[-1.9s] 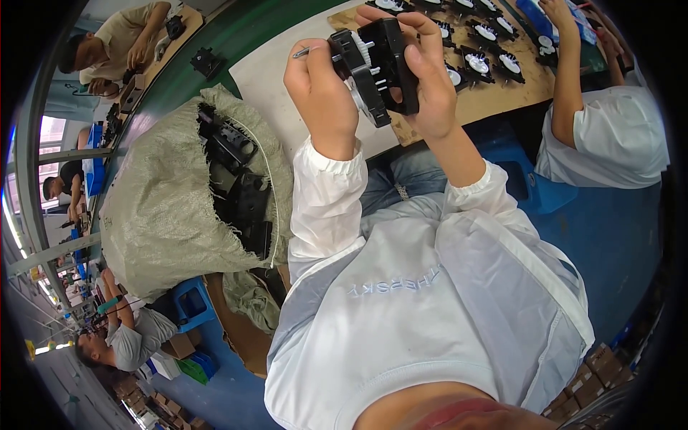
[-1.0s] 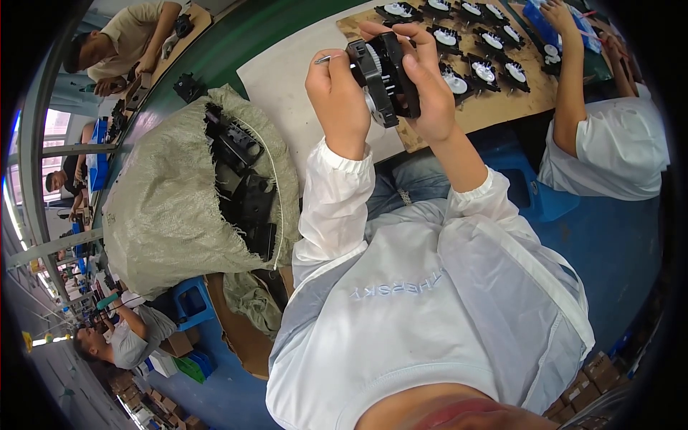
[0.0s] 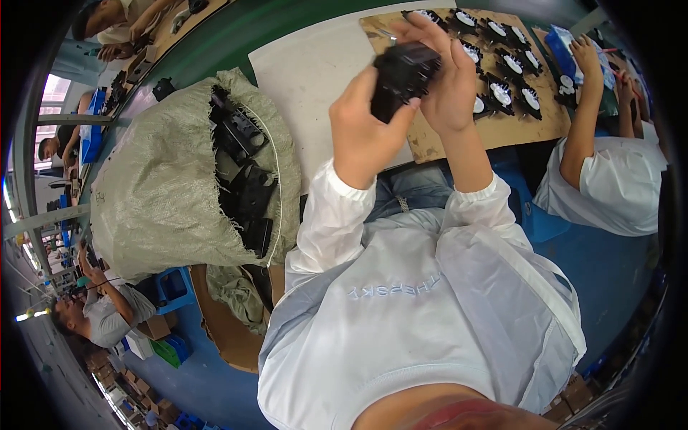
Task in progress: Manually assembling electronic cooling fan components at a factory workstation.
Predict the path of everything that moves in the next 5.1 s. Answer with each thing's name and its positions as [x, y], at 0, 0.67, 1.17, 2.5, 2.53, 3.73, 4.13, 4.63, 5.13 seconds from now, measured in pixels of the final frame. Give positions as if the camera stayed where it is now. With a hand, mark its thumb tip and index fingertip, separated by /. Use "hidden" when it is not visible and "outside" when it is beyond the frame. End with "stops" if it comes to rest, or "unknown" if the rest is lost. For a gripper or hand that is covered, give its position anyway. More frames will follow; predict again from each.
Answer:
black housing with white gears: [396, 82] outside outside stops
black plastic cover: [413, 73] outside outside stops
black plastic cover: hidden [228, 125] [222, 130] [519, 146] [518, 146] [426, 107] [416, 104] [408, 106] [407, 107]
black housing with white gears: hidden hidden hidden [446, 87] [443, 86] [393, 108] stops
left hand: [408, 105]/[388, 66] [253, 141]/[234, 142] [263, 138]/[234, 141] [440, 107]/[433, 114] [437, 104]/[431, 110] [355, 75]/[376, 88] [354, 76]/[374, 83] [352, 76]/[374, 87] [357, 77]/[377, 89]
right hand: [448, 38]/[409, 21] outside [308, 10]/[306, 11] [533, 149]/[504, 108] [533, 150]/[504, 108] [420, 99]/[404, 66] [418, 90]/[397, 62] [418, 82]/[391, 60] [419, 84]/[393, 64]

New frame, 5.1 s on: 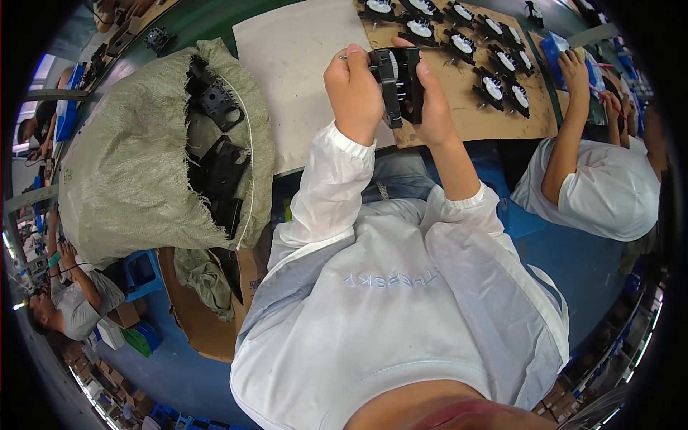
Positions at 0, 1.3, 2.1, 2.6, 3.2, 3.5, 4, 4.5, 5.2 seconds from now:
black plastic cover: [410, 84] [350, 50] [112, 58] stops
black housing with white gears: [387, 86] [351, 61] [113, 62] stops
black plastic cover: hidden hidden [171, 86] [547, 39] [556, 112] [534, 91] [502, 45] [489, 43] [468, 34]
black housing with white gears: hidden [381, 6] [381, 6] [381, 6] [376, 5] [383, 25] [399, 44] [408, 47] [413, 46]
left hand: [353, 51]/[373, 67] [390, 92]/[372, 63] [226, 113]/[213, 103] [416, 66]/[423, 42] [364, 18]/[354, 20] outside [361, 4]/[368, 9] [369, 5]/[373, 12] [372, 18]/[374, 24]
right hand: [419, 66]/[392, 44] [406, 22]/[377, 24] outside [483, 45]/[433, 20] [541, 105]/[487, 57] [493, 61]/[438, 45] [438, 28]/[395, 26] [437, 24]/[397, 19] [424, 30]/[392, 34]

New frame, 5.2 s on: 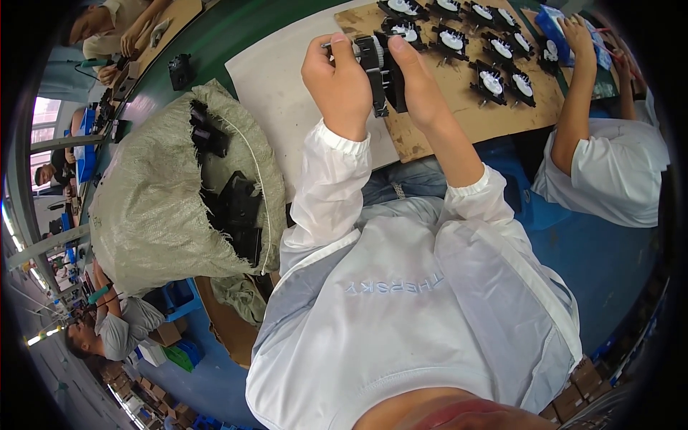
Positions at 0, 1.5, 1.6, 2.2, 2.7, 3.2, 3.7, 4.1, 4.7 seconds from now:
black plastic cover: [393, 72] [278, 41] [283, 11] outside stops
black housing with white gears: [372, 73] [284, 46] [289, 15] [270, 1] stops
black plastic cover: hidden hidden hidden [209, 130] [342, 58] [427, 98] [424, 100] [418, 84] [431, 80]
black housing with white gears: hidden hidden hidden [373, 4] [373, 4] [373, 4] [359, 27] [327, 43] [305, 56]
left hand: [340, 39]/[346, 43] [286, 76]/[277, 77] [251, 100]/[239, 114] [222, 140]/[219, 154] [362, 89]/[355, 89] [365, 45]/[356, 53] [333, 15]/[325, 20] [293, 22]/[301, 24] [283, 40]/[304, 30]
right hand: [393, 39]/[366, 49] outside/[320, 7] outside [293, 42]/[293, 37] [360, 73]/[342, 66] [442, 95]/[445, 81] [432, 114]/[422, 84] [427, 93]/[418, 65] [472, 63]/[414, 44]

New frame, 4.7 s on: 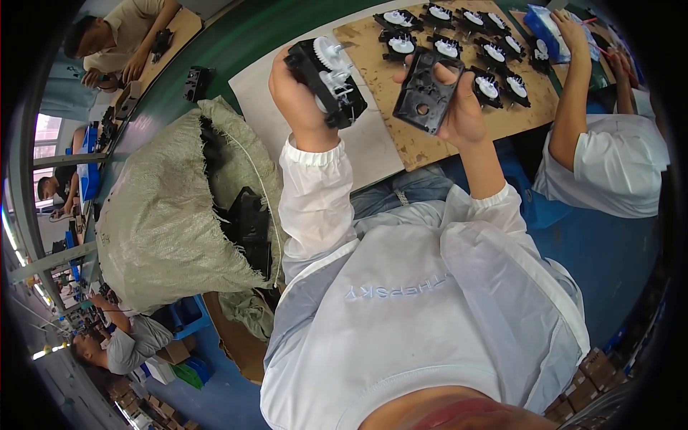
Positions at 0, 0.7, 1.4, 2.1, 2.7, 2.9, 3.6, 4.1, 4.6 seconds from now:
black plastic cover: [428, 90] [386, 66] [391, 71] [381, 77] [376, 66] [353, 65] [299, 35] [300, 22] outside
black housing with white gears: [326, 81] [354, 78] [363, 78] [358, 85] [356, 69] [340, 71] [298, 41] [300, 27] outside
black plastic cover: hidden hidden hidden hidden hidden hidden hidden [244, 181] [407, 101]
left hand: [286, 59]/[305, 48] [312, 55]/[324, 49] [316, 55]/[328, 50] [322, 60]/[334, 56] [348, 61]/[345, 51] [379, 87]/[359, 61] [272, 156]/[253, 139] [244, 191]/[222, 180] [391, 112]/[410, 85]
right hand: [466, 71]/[410, 56] [409, 85]/[394, 33] [399, 101]/[390, 38] [392, 104]/[387, 38] [389, 92]/[389, 31] [397, 76]/[400, 25] [317, 16]/[307, 20] [274, 54]/[264, 64] [416, 79]/[388, 106]

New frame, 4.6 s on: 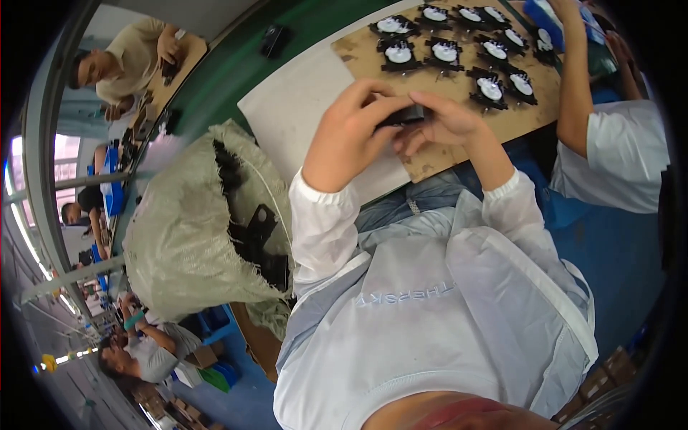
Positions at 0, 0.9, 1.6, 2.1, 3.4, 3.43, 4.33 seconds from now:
black plastic cover: [403, 114] [470, 116] [482, 110] [428, 69] [405, 73] [403, 76] [345, 79]
black housing with white gears: hidden [362, 1] [315, 9] [375, 68] [386, 77] [385, 80] [338, 79]
left hand: [388, 127]/[402, 99] [365, 36]/[366, 30] [315, 2]/[312, 2] [330, 29]/[350, 31] [351, 44]/[361, 46] [351, 44]/[360, 45] [365, 103]/[334, 66]
right hand: [411, 91]/[387, 120] [479, 105]/[444, 99] [492, 106]/[470, 84] [435, 59]/[420, 27] [413, 63]/[400, 41] [414, 63]/[400, 40] [384, 49]/[357, 31]

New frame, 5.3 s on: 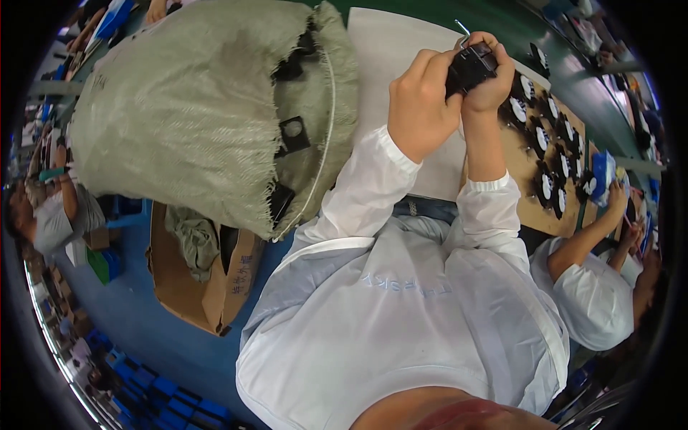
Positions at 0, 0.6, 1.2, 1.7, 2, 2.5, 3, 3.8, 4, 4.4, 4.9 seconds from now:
black plastic cover: [474, 66] outside [473, 15] [473, 15] [473, 15] [473, 15] [473, 15] [473, 15] [473, 15] [473, 15] hidden
black housing with white gears: [466, 70] [426, 3] [465, 17] [465, 17] [465, 17] [465, 17] [465, 17] [465, 17] [465, 17] [465, 17] hidden
black plastic cover: [292, 135] [398, 85] [498, 57] [554, 144] [560, 163] [548, 157] [517, 131] [496, 133] [495, 135] [492, 137] [499, 128]
black housing with white gears: [539, 58] [539, 58] [539, 58] [442, 15] [448, 18] [448, 5] [435, 98] [429, 102] [434, 103] [433, 103] [454, 95]
left hand: [448, 97]/[448, 62] [290, 147]/[288, 125] [489, 26]/[461, 10] [446, 16]/[441, 11] [446, 21]/[442, 17] [492, 2]/[481, 1] [487, 82]/[487, 102] [475, 93]/[474, 111] [475, 96]/[471, 111] [470, 99]/[469, 98] [488, 153]/[490, 107]
right hand: [495, 48]/[463, 37] outside [492, 66]/[467, 42] [560, 156]/[552, 129] [568, 174]/[560, 139] [553, 175]/[556, 136] [533, 164]/[540, 125] [508, 173]/[516, 128] [505, 171]/[514, 129] [496, 165]/[510, 125] [547, 183]/[551, 134]

